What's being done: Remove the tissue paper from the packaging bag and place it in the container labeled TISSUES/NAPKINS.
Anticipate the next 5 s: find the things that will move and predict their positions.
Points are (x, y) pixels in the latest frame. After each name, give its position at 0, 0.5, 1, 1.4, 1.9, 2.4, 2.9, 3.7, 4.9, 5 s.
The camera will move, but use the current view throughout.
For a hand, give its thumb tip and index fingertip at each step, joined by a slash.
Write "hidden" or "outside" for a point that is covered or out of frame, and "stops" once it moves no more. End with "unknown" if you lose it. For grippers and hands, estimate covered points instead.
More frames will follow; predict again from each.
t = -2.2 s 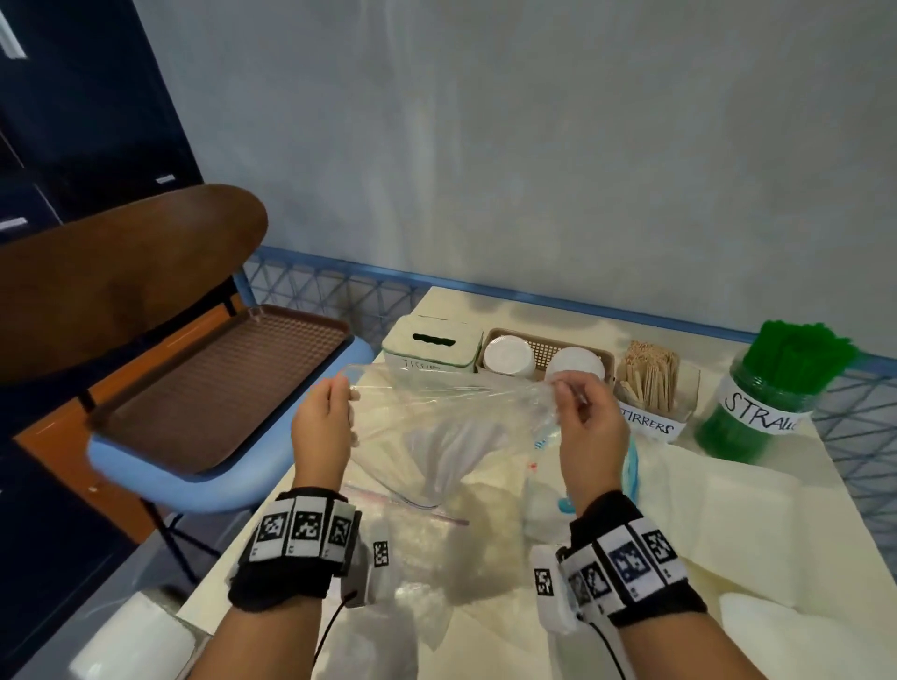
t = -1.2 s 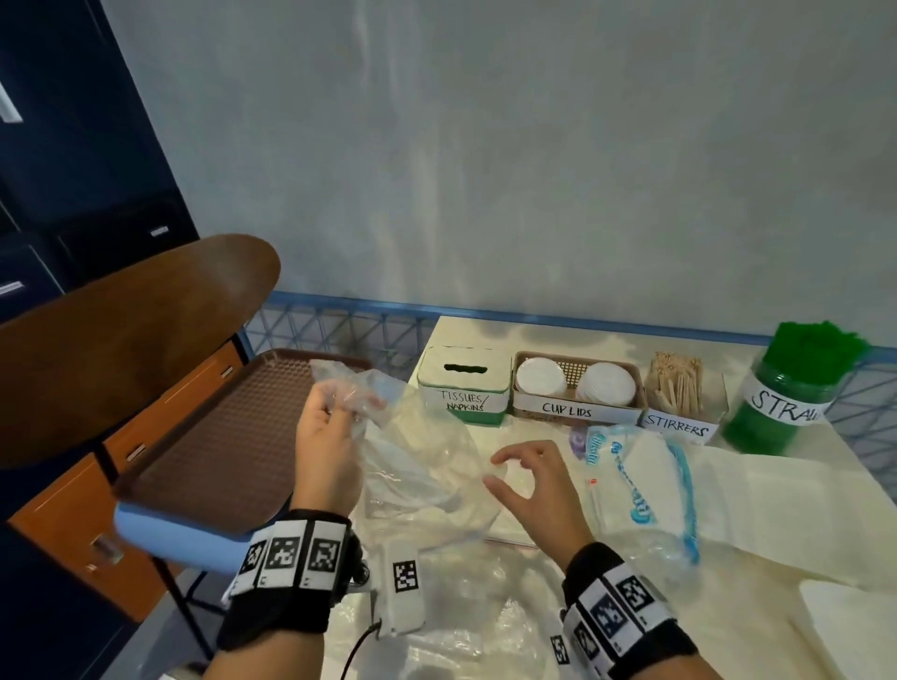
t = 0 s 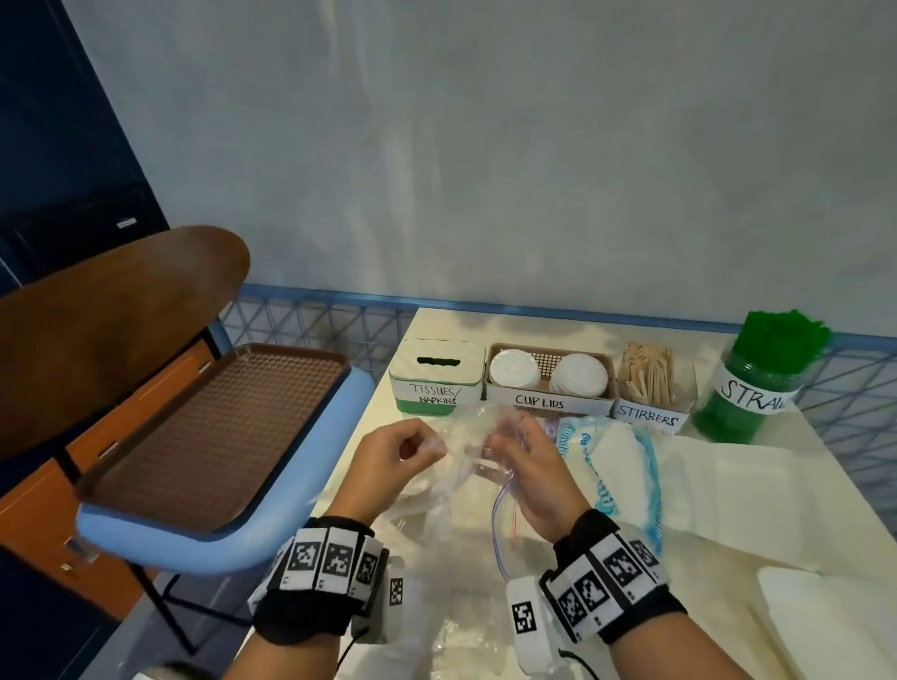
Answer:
clear zip bag: (460, 484) (444, 477) (446, 480) (452, 496) (441, 489) (424, 457) (421, 444) (427, 617) (425, 602) (429, 602)
left hand: (446, 451)/(444, 450) (454, 405)/(446, 409) (443, 415)/(438, 414) (461, 402)/(446, 404) (402, 377)/(372, 348) (300, 382)/(301, 399) (321, 420)/(324, 406) (328, 568)/(323, 596) (397, 590)/(387, 529) (410, 588)/(386, 532)
right hand: (487, 435)/(487, 417) (492, 456)/(532, 404) (480, 427)/(481, 411) (469, 413)/(469, 421) (467, 392)/(455, 406) (514, 377)/(491, 369) (473, 423)/(439, 421) (482, 584)/(474, 592) (431, 580)/(459, 527) (427, 577)/(461, 529)

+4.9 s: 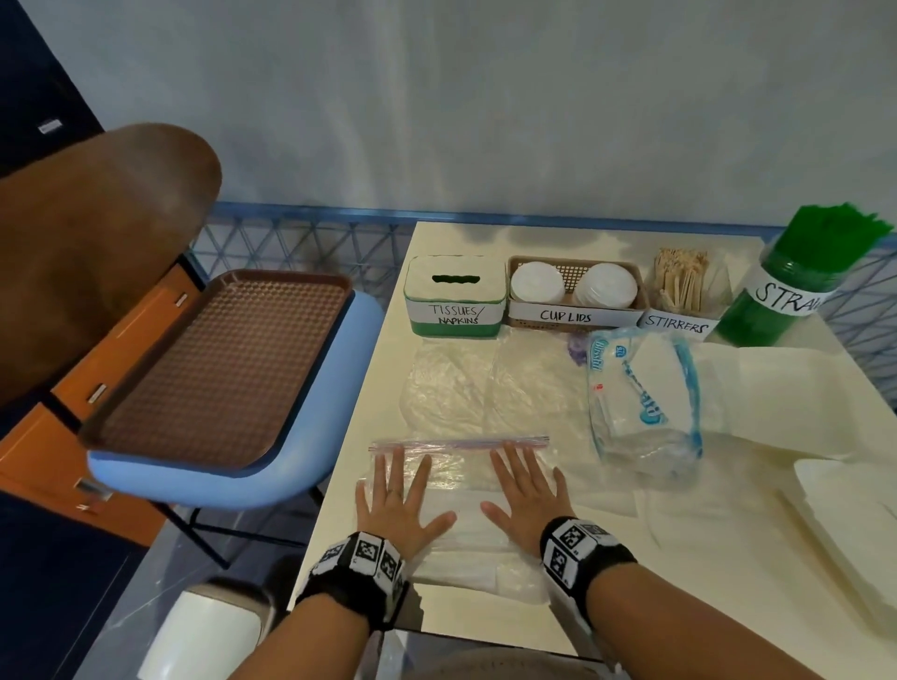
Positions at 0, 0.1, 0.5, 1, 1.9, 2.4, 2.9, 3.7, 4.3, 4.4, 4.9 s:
clear zip bag: (460, 512) (462, 511) (421, 495) stops
green tissue container: (455, 308) (455, 308) (455, 308) (456, 307) (468, 406) (462, 453) (461, 448) (482, 411) stops
quilted white slotted lid: (455, 278) (455, 278) (455, 278) (455, 274) (465, 358) (460, 405) (456, 396) (483, 365) (607, 487) (617, 506) (637, 524)
left hand: (457, 511)/(427, 453) (464, 506)/(425, 455) (422, 321)/(401, 307) (425, 278)/(392, 280) (423, 373)/(402, 377) (426, 426)/(387, 386) (413, 382)/(397, 376) (460, 336)/(462, 339) (544, 460)/(552, 453) (552, 477)/(559, 471) (534, 492)/(530, 474)
right hand: (492, 499)/(501, 446) (487, 497)/(502, 446) (497, 369)/(497, 349) (481, 291)/(502, 282) (507, 372)/(531, 337) (465, 410)/(459, 397) (451, 397)/(457, 420) (501, 379)/(518, 355) (640, 464)/(634, 451) (655, 479)/(648, 474) (657, 491)/(665, 501)

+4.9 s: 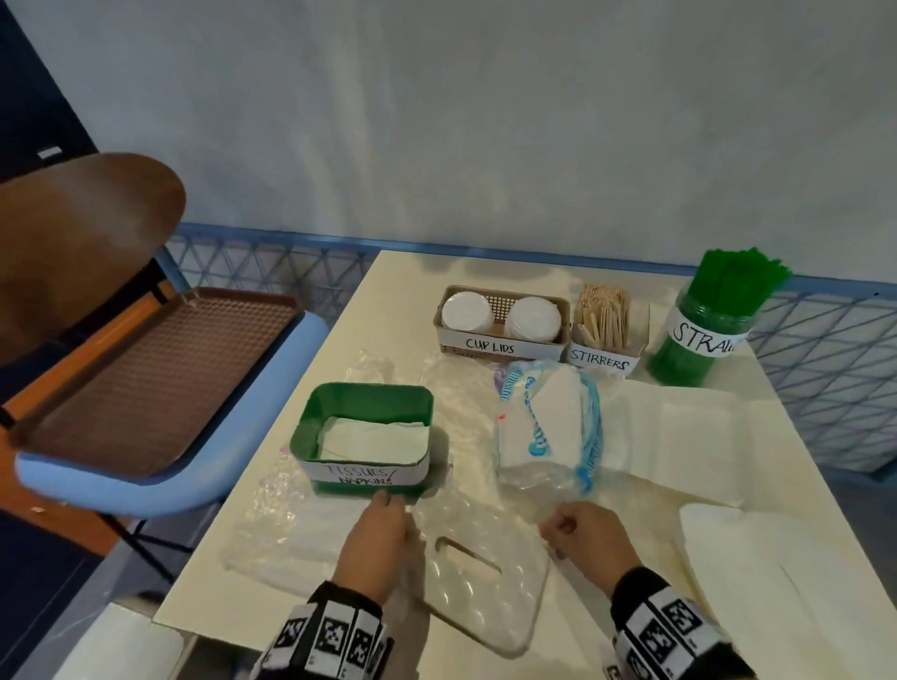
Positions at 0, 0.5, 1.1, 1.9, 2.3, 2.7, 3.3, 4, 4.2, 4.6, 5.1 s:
blue and clear tissue packaging bag: (547, 428) (548, 430) (511, 455) (504, 471) (505, 476) (504, 468) (503, 461) (513, 464) (507, 463) (481, 443) (481, 443)
stack of white tissues: hidden hidden hidden (496, 443) (496, 449) (512, 440) (533, 422) (539, 424) (535, 401) (494, 357) (373, 404)
left hand: (414, 519)/(417, 500) (519, 423)/(498, 428) (522, 487)/(525, 487) (464, 478)/(464, 393) (465, 477)/(464, 395) (461, 467)/(463, 399) (476, 469)/(460, 412) (532, 401)/(529, 365) (527, 366)/(520, 337) (451, 321)/(438, 301) (302, 367)/(290, 343)
right hand: (539, 526)/(545, 537) (559, 428)/(595, 429) (541, 440)/(535, 412) (494, 453)/(499, 406) (492, 452)/(491, 419) (513, 437)/(516, 410) (541, 422)/(542, 403) (520, 425)/(536, 390) (526, 427)/(542, 389) (517, 365)/(519, 344) (391, 399)/(413, 347)

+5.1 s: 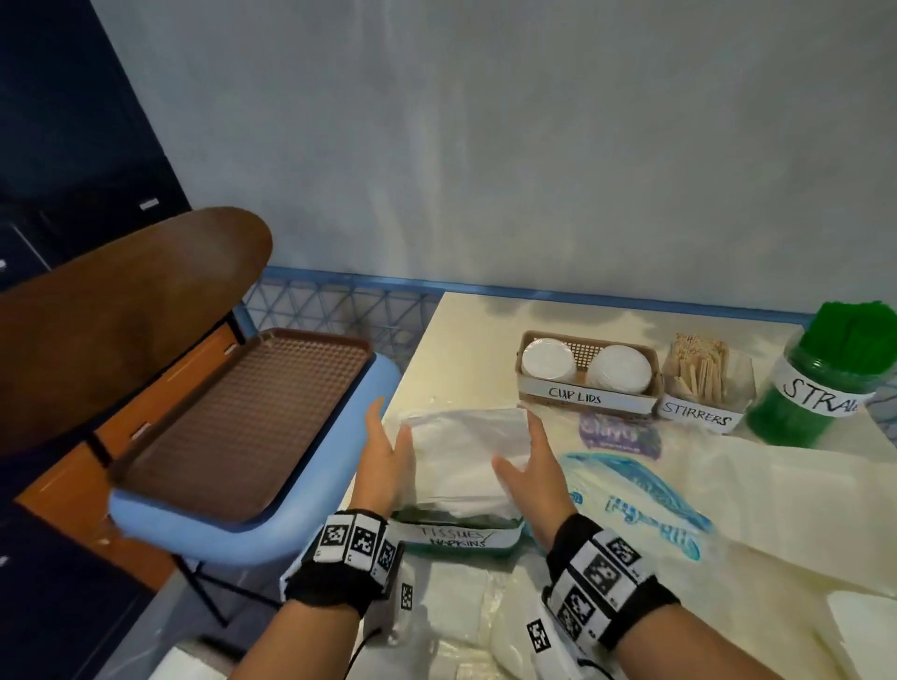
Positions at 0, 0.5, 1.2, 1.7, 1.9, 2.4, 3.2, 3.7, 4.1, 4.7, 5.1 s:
blue and clear tissue packaging bag: (642, 519) (642, 519) (642, 519) (642, 519) (642, 519) (642, 519) (630, 531) (634, 510) (625, 527) (621, 519) (627, 496)
stack of white tissues: (462, 457) (456, 489) (456, 494) (458, 500) (460, 501) (434, 495) stops
stack of white tissues: hidden hidden hidden hidden hidden hidden (604, 500) (613, 478) (623, 445) (710, 431) (629, 418)
left hand: (406, 420)/(391, 394) (407, 471)/(417, 445) (413, 491)/(425, 484) (399, 494)/(419, 477) (403, 497)/(422, 478) (543, 454)/(545, 428) (566, 476)/(588, 438) (561, 454)/(605, 411) (549, 454)/(559, 446) (546, 476)/(568, 442) (637, 416)/(609, 297)
right hand: (498, 457)/(516, 402) (494, 473)/(487, 456) (491, 485)/(469, 452) (496, 486)/(494, 467) (495, 501)/(493, 465) (578, 445)/(564, 436) (603, 524)/(607, 485) (606, 505)/(601, 490) (617, 490)/(613, 453) (702, 436)/(703, 421) (620, 439)/(622, 410)

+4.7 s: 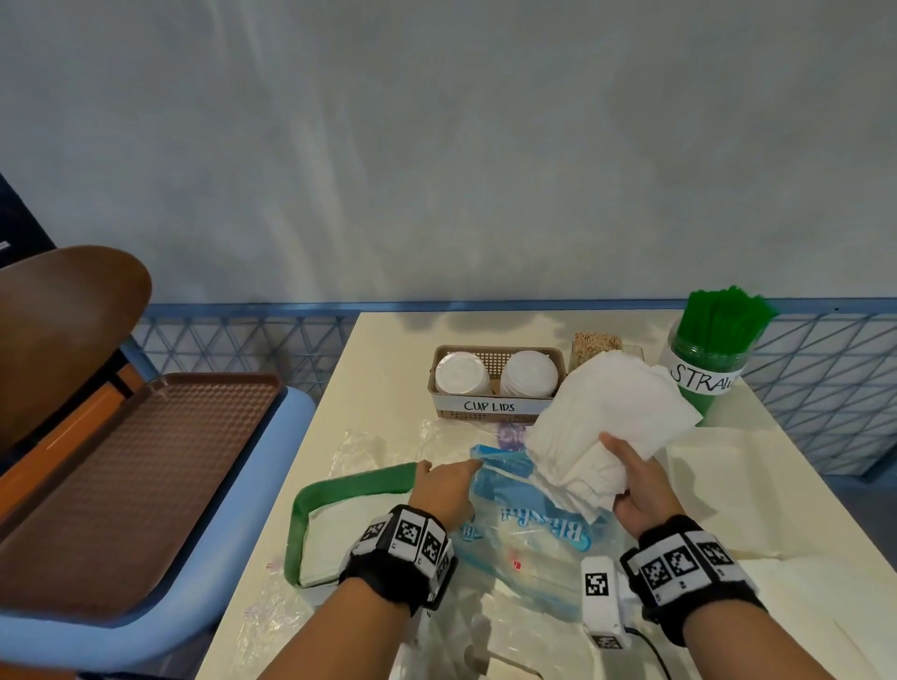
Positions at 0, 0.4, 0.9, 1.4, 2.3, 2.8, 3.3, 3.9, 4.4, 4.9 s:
blue and clear tissue packaging bag: (530, 533) (494, 521) stops
stack of white tissues: (605, 428) (521, 432) (404, 454) (355, 513) (355, 468) (338, 473) (356, 467) (367, 461) stops
left hand: (461, 497)/(481, 457) (523, 431)/(486, 313) (366, 421)/(355, 406) (300, 487)/(282, 463) (266, 446)/(252, 452) (280, 460)/(273, 480) (301, 429)/(295, 443) (320, 433)/(316, 440) (334, 426)/(326, 397) (311, 402)/(313, 406)
right hand: (598, 434)/(599, 419) (518, 453)/(519, 423) (448, 434)/(454, 402) (398, 476)/(401, 432) (377, 476)/(378, 452) (359, 494)/(362, 469) (357, 500)/(364, 482) (366, 495)/(372, 473) (356, 486)/(364, 467) (373, 454)/(372, 457)

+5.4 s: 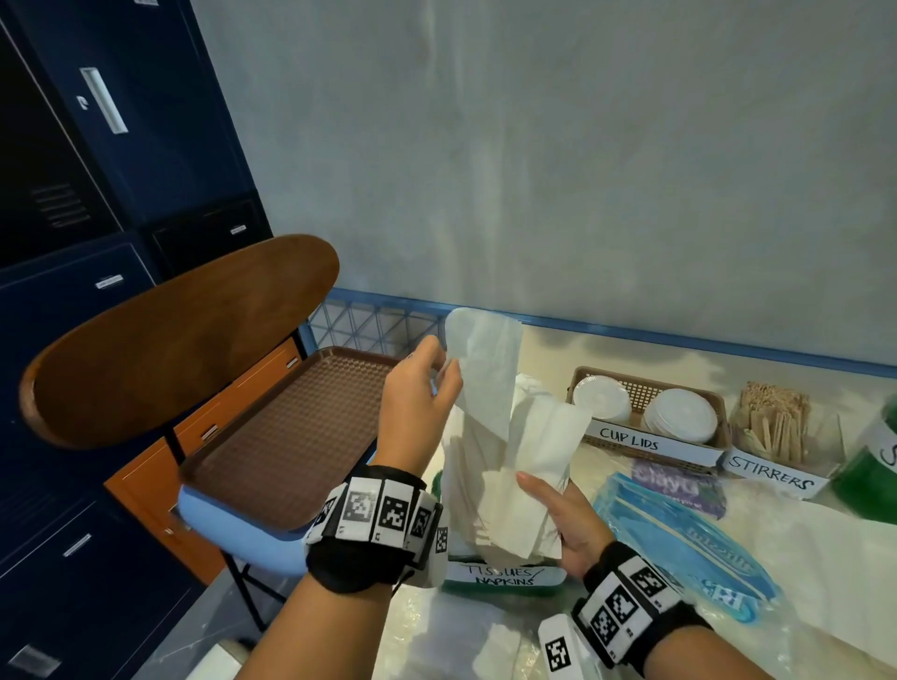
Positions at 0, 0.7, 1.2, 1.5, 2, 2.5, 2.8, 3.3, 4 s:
stack of white tissues: (510, 465) (500, 469) (502, 463) (514, 461) (516, 469) (514, 469) (518, 470) (516, 479) (509, 433)
loose white tissue sheet: hidden hidden hidden hidden hidden hidden (475, 393) (419, 395) (394, 439)
left hand: (454, 359)/(444, 381) (472, 443)/(491, 434) (513, 465)/(520, 418) (465, 424)/(452, 408) (489, 422)/(472, 396) (492, 411)/(487, 398) (474, 395)/(476, 384) (396, 348)/(390, 353) (359, 405)/(385, 389)
right hand: (510, 480)/(511, 466) (508, 461)/(498, 447) (511, 472)/(540, 432) (521, 466)/(529, 449) (512, 475)/(511, 454) (523, 474)/(514, 447) (527, 469)/(517, 455) (527, 472)/(521, 458) (514, 434)/(514, 415)

